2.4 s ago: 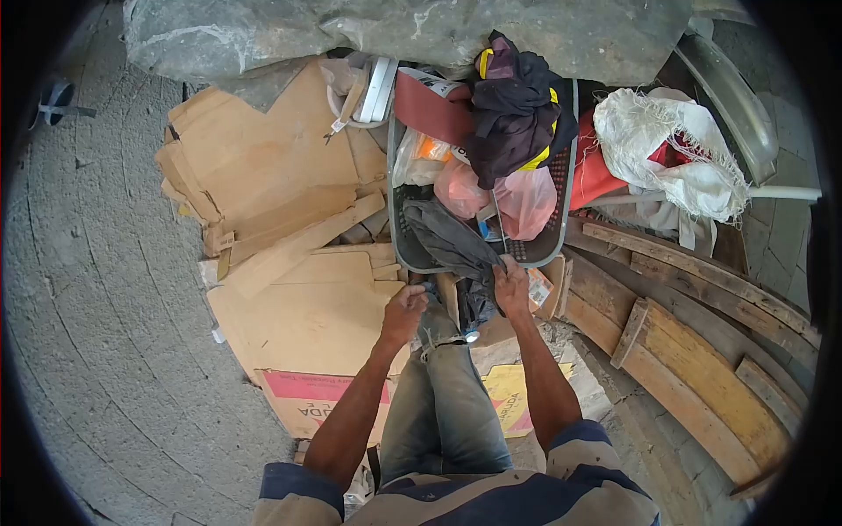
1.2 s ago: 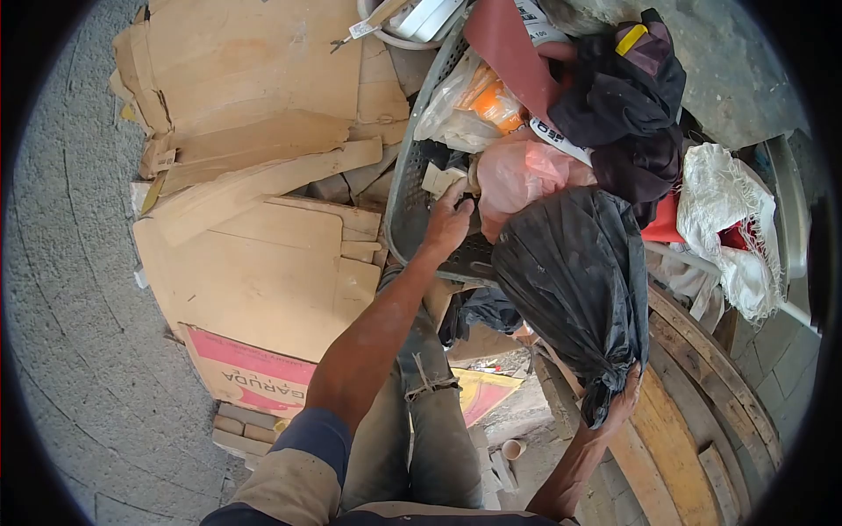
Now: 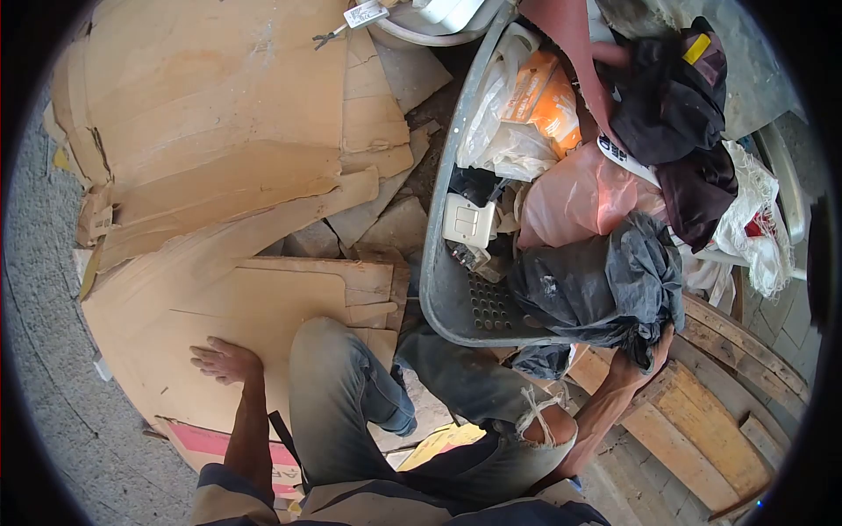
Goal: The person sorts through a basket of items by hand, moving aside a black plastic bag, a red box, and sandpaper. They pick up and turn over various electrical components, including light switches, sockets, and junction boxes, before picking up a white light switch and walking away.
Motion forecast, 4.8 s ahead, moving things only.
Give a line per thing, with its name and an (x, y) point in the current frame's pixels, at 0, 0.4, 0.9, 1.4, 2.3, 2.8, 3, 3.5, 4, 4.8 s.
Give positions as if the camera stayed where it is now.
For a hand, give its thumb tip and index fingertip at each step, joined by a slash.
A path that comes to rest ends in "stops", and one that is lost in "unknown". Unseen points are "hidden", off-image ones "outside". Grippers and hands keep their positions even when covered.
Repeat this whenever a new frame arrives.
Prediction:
large black plastic bag: (599, 287) (601, 296) (617, 361) (621, 412) (629, 440) (669, 410) (693, 421) (631, 452) (594, 432) (577, 429)
black plastic bag of nails: hidden hidden hidden hidden hidden (557, 331) (557, 331) (557, 331) (558, 362) (538, 366)
left hand: (209, 338)/(192, 350) (212, 340)/(193, 351) (214, 334)/(193, 346) (508, 486)/(501, 413) (709, 448)/(713, 438) (636, 462)/(689, 432) (592, 418)/(605, 384) (535, 365)/(551, 359) (544, 373)/(553, 372) (512, 404)/(507, 389)
right hand: (664, 325)/(663, 306) (646, 357)/(659, 330) (654, 414)/(645, 394) (659, 431)/(622, 422) (566, 434)/(669, 392) (693, 406)/(708, 394) (721, 456)/(736, 443) (664, 474)/(670, 466) (592, 465)/(598, 458) (582, 452)/(607, 451)

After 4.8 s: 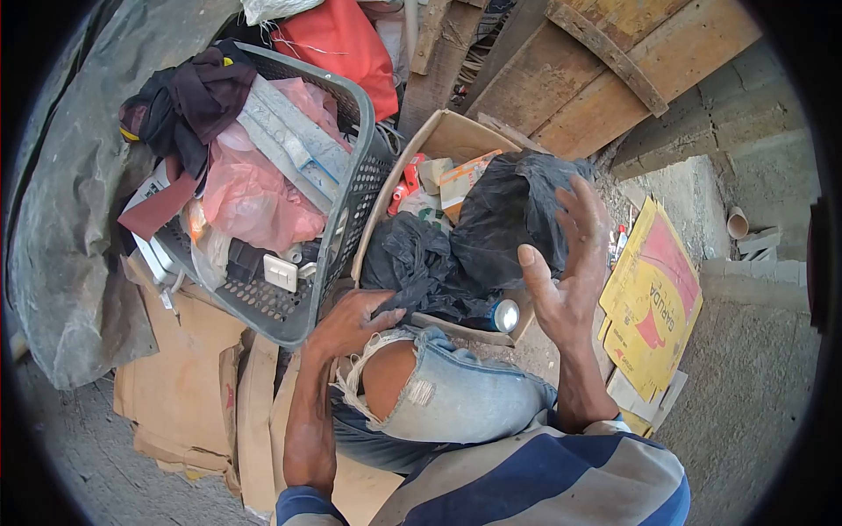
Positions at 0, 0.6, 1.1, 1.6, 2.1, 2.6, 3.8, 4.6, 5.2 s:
black plastic bag of nails: (401, 256) (401, 247) (399, 244) (406, 248) (412, 251) hidden hidden (420, 235) (420, 235)
small red box: hidden hidden (426, 163) (433, 150) (435, 166) (439, 184) (402, 239) (396, 254) (429, 233)
left hand: (402, 316)/(395, 309) (419, 308)/(402, 278) (411, 298)/(396, 272) (410, 297)/(393, 269) (407, 294)/(390, 269) unknown
right hand: (518, 247)/(560, 185) (447, 230)/(442, 235) (418, 178)/(430, 149) (447, 152)/(439, 158) (459, 170)/(445, 170) (470, 176)/(449, 170) (434, 240)/(421, 231) (424, 240)/(426, 257) (445, 237)/(441, 208)

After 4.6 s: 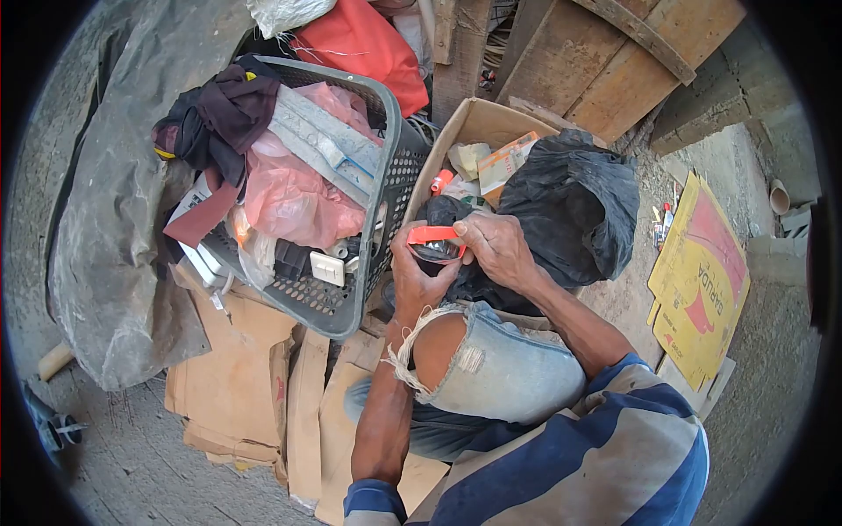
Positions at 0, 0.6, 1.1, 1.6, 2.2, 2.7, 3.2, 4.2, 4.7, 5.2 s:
large black plastic bag: (572, 208) (572, 208) (572, 208) (572, 208) (572, 208) (572, 208) (564, 201) (543, 188) (566, 173) (566, 173)
black plastic bag of nails: (447, 213) (447, 213) (446, 217) (450, 226) (422, 215) (365, 239) (332, 250) (427, 207) (427, 182) (442, 209)
small red box: (435, 243) (466, 221) (459, 173) stops
left hand: (458, 258)/(414, 222) (475, 269)/(425, 213) (453, 274)/(450, 277) (424, 326)/(403, 317) (401, 299)/(396, 285) (429, 345)/(402, 339) (481, 337)/(473, 327) (486, 339)/(473, 322) (466, 342)/(453, 327) (448, 330)/(434, 320)
right hand: (458, 228)/(463, 244) (482, 223)/(475, 195) (476, 165)/(480, 151) (473, 294)/(463, 276) (492, 249)/(483, 221) (484, 281)/(465, 256) (503, 177)/(494, 194) (561, 107)/(536, 100) (460, 246)/(452, 225) (465, 250)/(468, 235)

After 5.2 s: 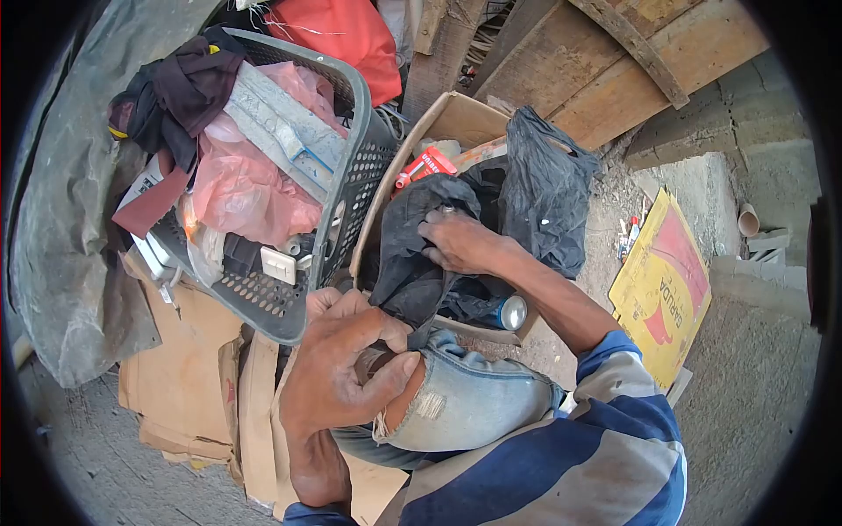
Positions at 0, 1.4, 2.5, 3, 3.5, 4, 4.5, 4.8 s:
black plastic bag of nails: (418, 243) (434, 233) (437, 221) (431, 222) (433, 221) (442, 226) (429, 195) (420, 190)
crumpled black plastic bag: (470, 299) (470, 299) (470, 299) (470, 299) (470, 299) (470, 299) (447, 282) (441, 267)
left hand: (411, 362)/(395, 351) (396, 257)/(401, 218) (407, 213)/(403, 208) (402, 220)/(400, 225) (397, 220)/(399, 223) (432, 293)/(420, 269) (371, 191)/(364, 192) (408, 220)/(376, 190)
right hand: (426, 256)/(430, 240) (456, 251)/(479, 248) (473, 211)/(477, 221) (465, 210)/(469, 218) (467, 213)/(475, 224) (464, 286)/(462, 249) (453, 298)/(460, 286) (459, 242)/(459, 241)

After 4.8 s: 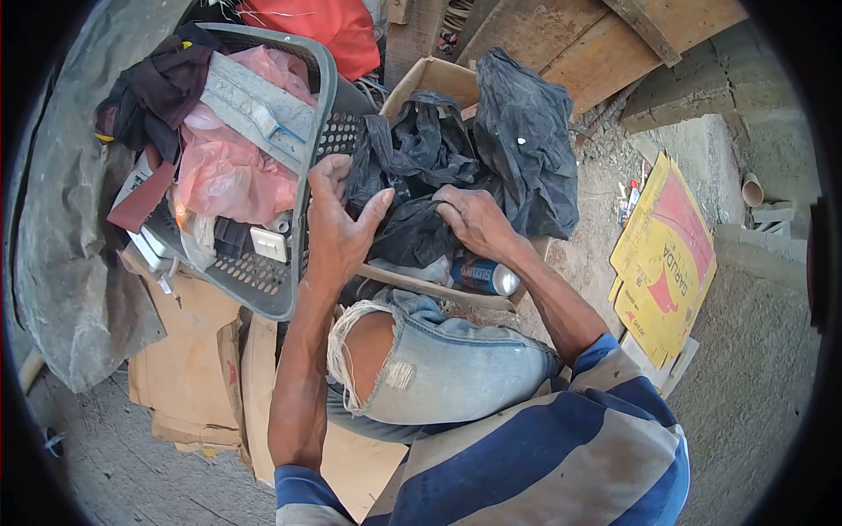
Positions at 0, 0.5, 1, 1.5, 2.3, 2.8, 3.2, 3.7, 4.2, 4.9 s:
crumpled black plastic bag: (418, 230) (417, 223) (417, 230) (404, 229) (394, 244) (391, 246) (396, 240) (403, 234) (405, 225) (402, 215)
left hand: (379, 184)/(346, 157) (383, 225)/(375, 216) (362, 264)/(357, 245) (354, 295)/(353, 281) (358, 297)/(351, 290) (358, 305)/(351, 301) (356, 305)/(351, 297) (360, 283)/(352, 273) (348, 282)/(343, 269) (303, 215)/(305, 194)
right hand: (440, 205)/(440, 204) (408, 204)/(423, 180) (426, 194)/(435, 189) (410, 167)/(417, 163) (417, 248)/(409, 229) (401, 239)/(403, 215) (401, 216)/(410, 218) (416, 195)/(416, 190) (425, 209)/(423, 205) (460, 217)/(468, 206)

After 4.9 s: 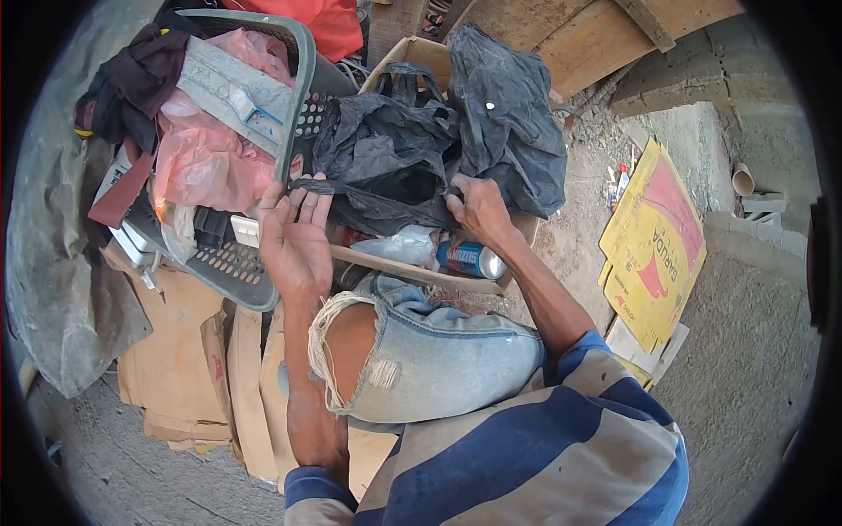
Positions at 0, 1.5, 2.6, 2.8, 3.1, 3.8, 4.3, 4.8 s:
crumpled black plastic bag: (384, 197) (378, 184) (419, 193) (410, 204) (317, 229) stops
pink plastic bag: (213, 158) (213, 158) (213, 158) (213, 158) (213, 158) (194, 147) (164, 174) (173, 153)
gray metal shelf brackets: (237, 95) (237, 95) (237, 95) (237, 95) (237, 95) (201, 101) (373, 88) (341, 161)
left hand: (280, 199)/(282, 177) (324, 187)/(317, 181) (361, 255)/(351, 224) (285, 296)/(272, 278) (218, 249)/(214, 241) (147, 209)/(136, 202) (195, 167)/(160, 131) (92, 189)/(90, 171)
right hand: (445, 199)/(453, 188) (464, 173)/(450, 163) (472, 183)/(468, 178) (473, 179)/(466, 172) (242, 92)/(234, 69) (195, 78)/(197, 54) (413, 110)/(410, 89) (308, 68)/(300, 51)

